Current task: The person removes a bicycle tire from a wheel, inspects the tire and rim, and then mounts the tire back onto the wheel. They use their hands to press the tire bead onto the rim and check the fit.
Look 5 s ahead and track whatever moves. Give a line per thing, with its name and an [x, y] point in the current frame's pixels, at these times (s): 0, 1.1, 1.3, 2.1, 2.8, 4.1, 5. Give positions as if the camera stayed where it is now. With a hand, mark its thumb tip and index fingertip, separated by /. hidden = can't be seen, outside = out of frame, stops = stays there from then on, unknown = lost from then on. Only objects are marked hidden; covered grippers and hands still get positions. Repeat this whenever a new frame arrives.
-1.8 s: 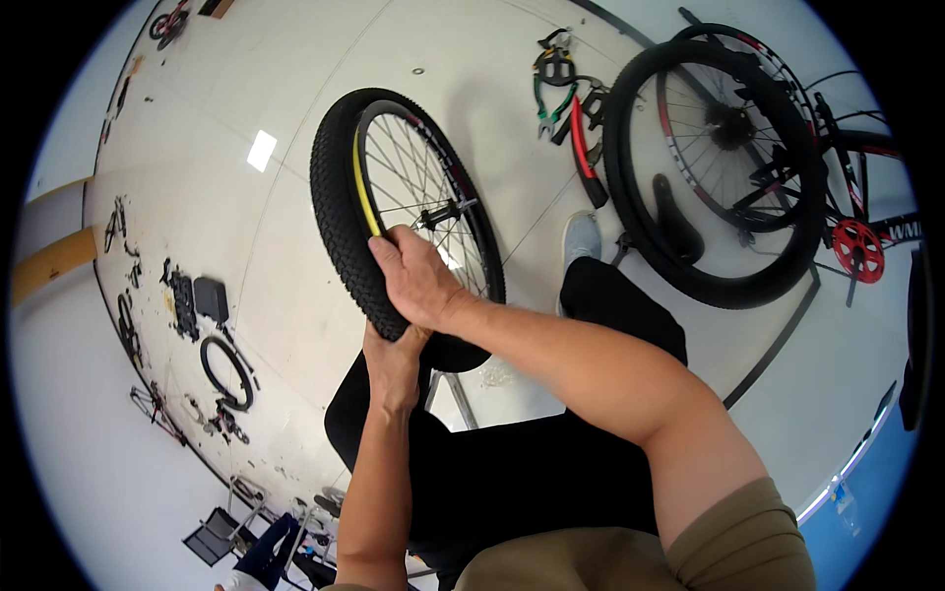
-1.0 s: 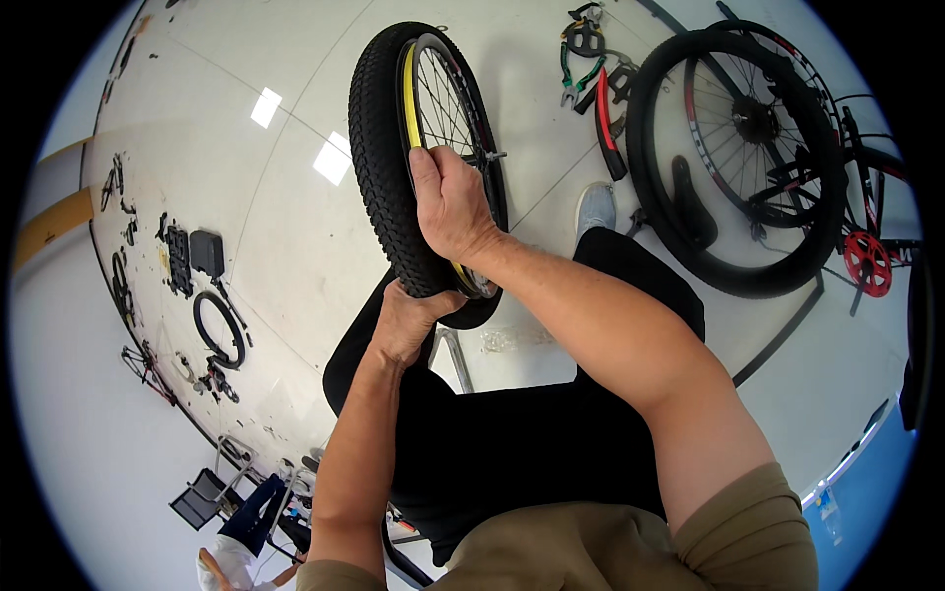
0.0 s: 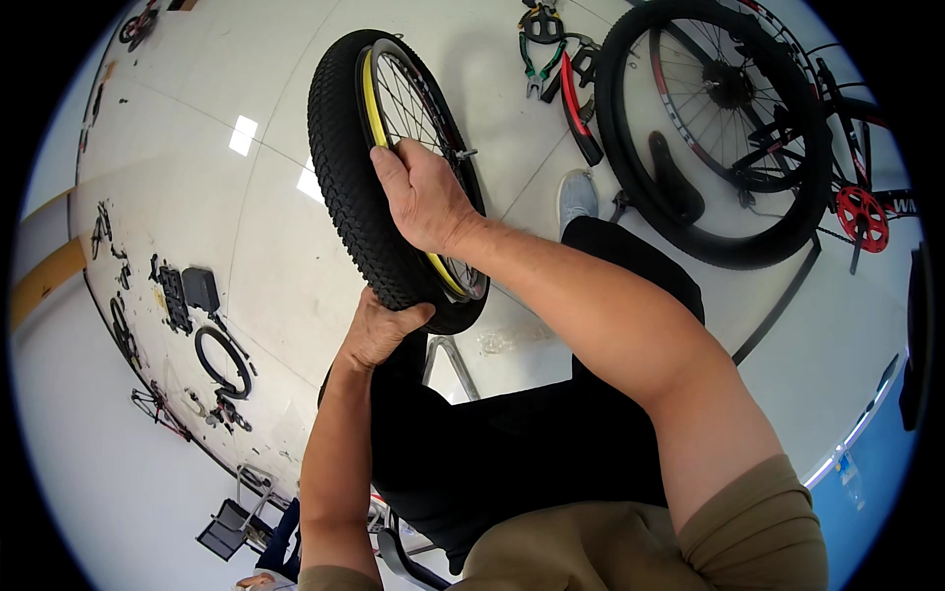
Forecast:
spoked bicycle wheel with knobby black tire: [400, 174] [402, 183] [392, 181] [382, 187] [404, 197] [413, 222] [409, 231]
left hand: [430, 307]/[427, 281] [425, 317]/[431, 278] [416, 303]/[419, 261] [367, 270]/[343, 244] [437, 297]/[387, 258] [409, 296]/[413, 276] [381, 310]/[380, 284]
right hand: [375, 152]/[393, 175] [366, 133]/[376, 162] [365, 145]/[378, 170] [353, 225]/[351, 221] [364, 157]/[383, 172] [368, 168]/[372, 209] [354, 203]/[353, 231]

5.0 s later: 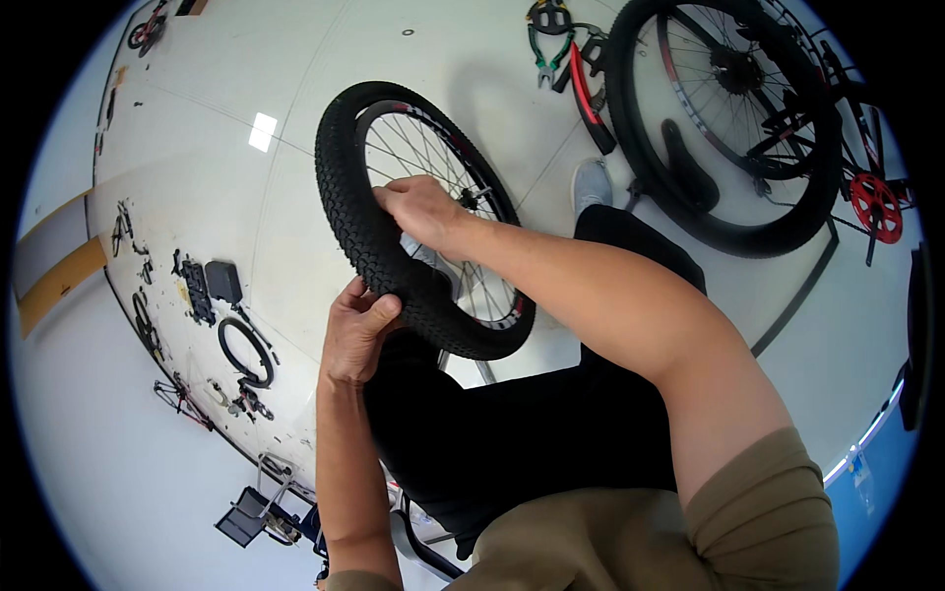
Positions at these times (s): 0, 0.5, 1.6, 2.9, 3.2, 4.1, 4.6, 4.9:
spoked bicycle wheel with knobby black tire: [424, 219] [431, 214] [417, 208] [390, 192] [398, 164] [425, 123] [439, 118] [436, 123]
left hand: [397, 293]/[397, 269] [415, 306]/[418, 288] [326, 209]/[366, 198] [323, 220]/[351, 214] [388, 232]/[393, 212] [520, 191]/[458, 139] [551, 185]/[500, 152] [545, 173]/[499, 137]
right hand: [371, 193]/[371, 219] [384, 192]/[387, 224] [364, 301]/[392, 246] [421, 326]/[435, 289] [378, 156]/[386, 170] [495, 65]/[465, 86] [501, 46]/[483, 79] [502, 37]/[484, 69]

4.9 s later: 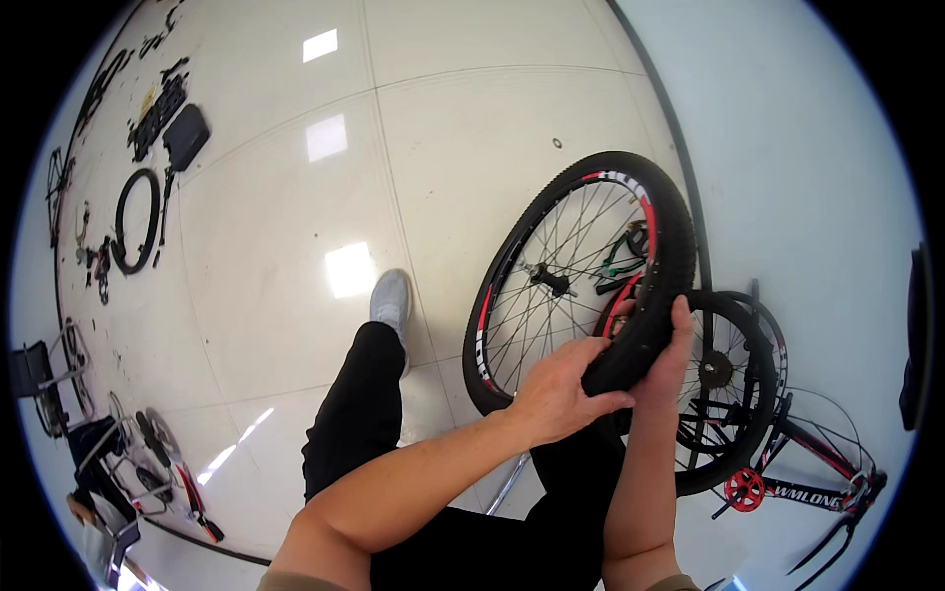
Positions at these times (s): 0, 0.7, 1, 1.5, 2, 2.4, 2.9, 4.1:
spoked bicycle wheel with knobby black tire: [577, 284] [578, 284] [580, 288] [593, 259] [594, 258] [594, 257] [592, 253] [567, 275]
left hand: [627, 402]/[608, 343] [626, 398]/[623, 349] [615, 422]/[610, 369] [596, 400]/[602, 347] [588, 369]/[577, 342] [593, 370]/[578, 340] [565, 391]/[559, 351] [571, 395]/[572, 338]
right hand: [684, 299]/[645, 293] [701, 296]/[652, 290] [693, 305]/[639, 312] [687, 308]/[639, 297] [648, 295]/[616, 296] [651, 294]/[617, 293] [625, 297]/[596, 299] [638, 288]/[635, 269]

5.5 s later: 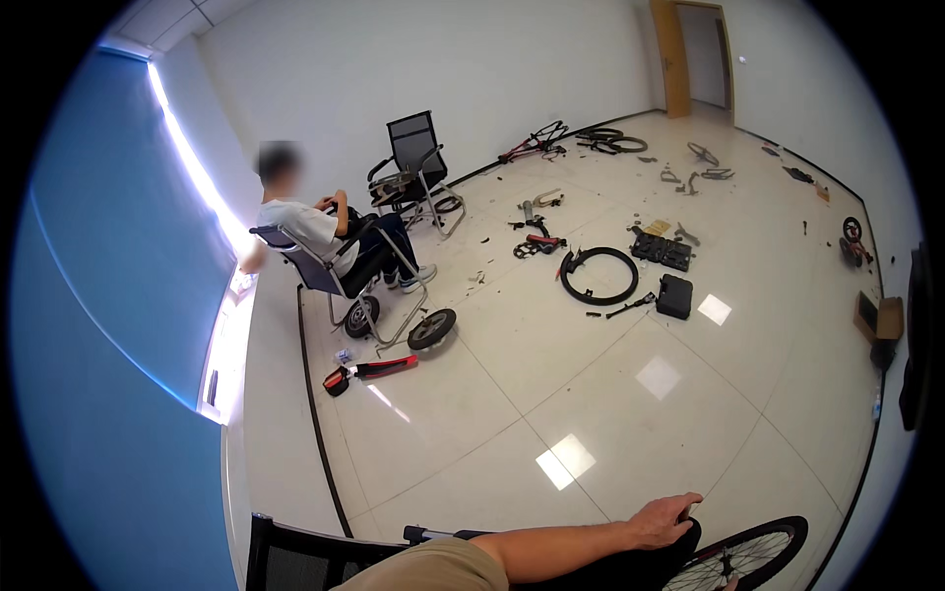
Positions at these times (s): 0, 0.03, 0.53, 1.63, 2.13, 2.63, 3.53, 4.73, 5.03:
left hand: [687, 522]/[700, 497] [687, 523]/[700, 497] [698, 549]/[715, 524] [704, 558]/[728, 532] [704, 555]/[727, 536] [694, 557]/[725, 535] [686, 542]/[706, 523] stops
right hand: [737, 576]/outside [737, 576]/outside [741, 564]/[736, 578] [739, 570]/outside [735, 573]/outside [733, 570]/[738, 590] [720, 574]/[723, 578] [717, 577]/[721, 581] [714, 580]/[718, 583]

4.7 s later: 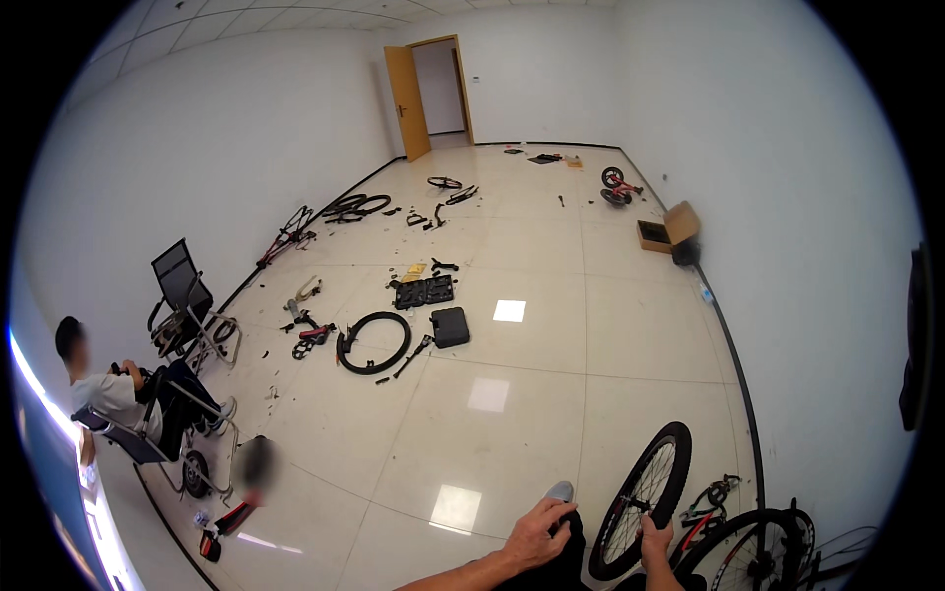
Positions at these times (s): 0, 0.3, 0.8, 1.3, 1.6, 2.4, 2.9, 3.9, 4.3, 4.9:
spoked bicycle wheel with knobby black tire: [641, 499] [640, 502] [641, 503] [626, 497] [625, 495] [639, 491] [638, 485] [632, 487] [629, 493] [609, 504]
left hand: [568, 523]/[574, 504] [568, 524]/[573, 505] [622, 538]/[625, 504] [634, 514]/[623, 506] [635, 515]/[623, 505] [635, 529]/[620, 519] [643, 453]/[631, 459] [608, 512]/[593, 492] [635, 447]/[625, 451] [629, 477]/[614, 465]
right hand: [645, 516]/[653, 515] [645, 520]/[652, 517] [631, 533]/[640, 528] [601, 543]/[606, 533] [664, 477]/[652, 482] [642, 483]/[640, 480] [603, 500]/[623, 477] [638, 471]/[619, 471] [613, 491]/[620, 474] [622, 508]/[616, 508]

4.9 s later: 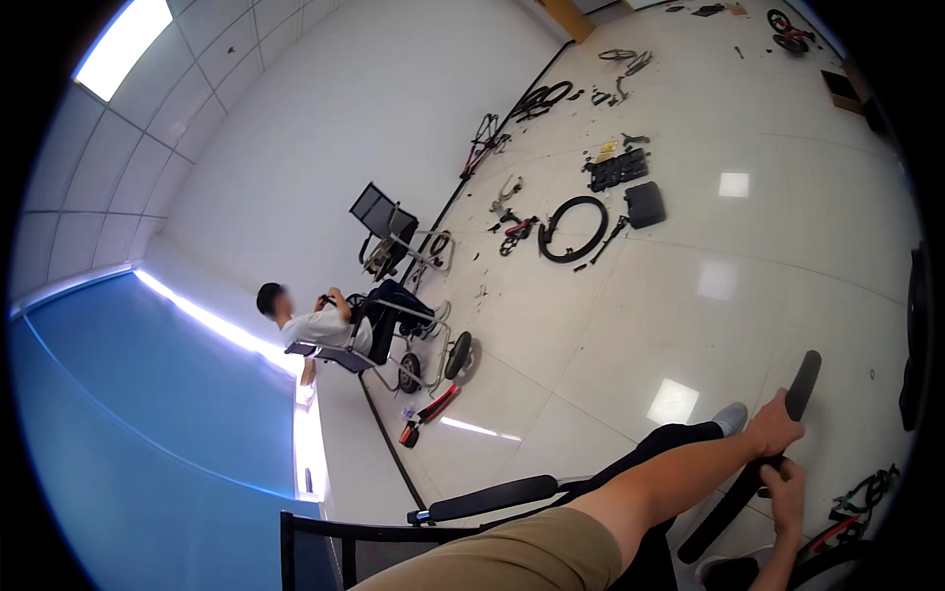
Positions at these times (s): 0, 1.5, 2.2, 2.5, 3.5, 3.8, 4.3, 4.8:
left hand: [793, 427]/[786, 402] [786, 447]/[782, 423] stops

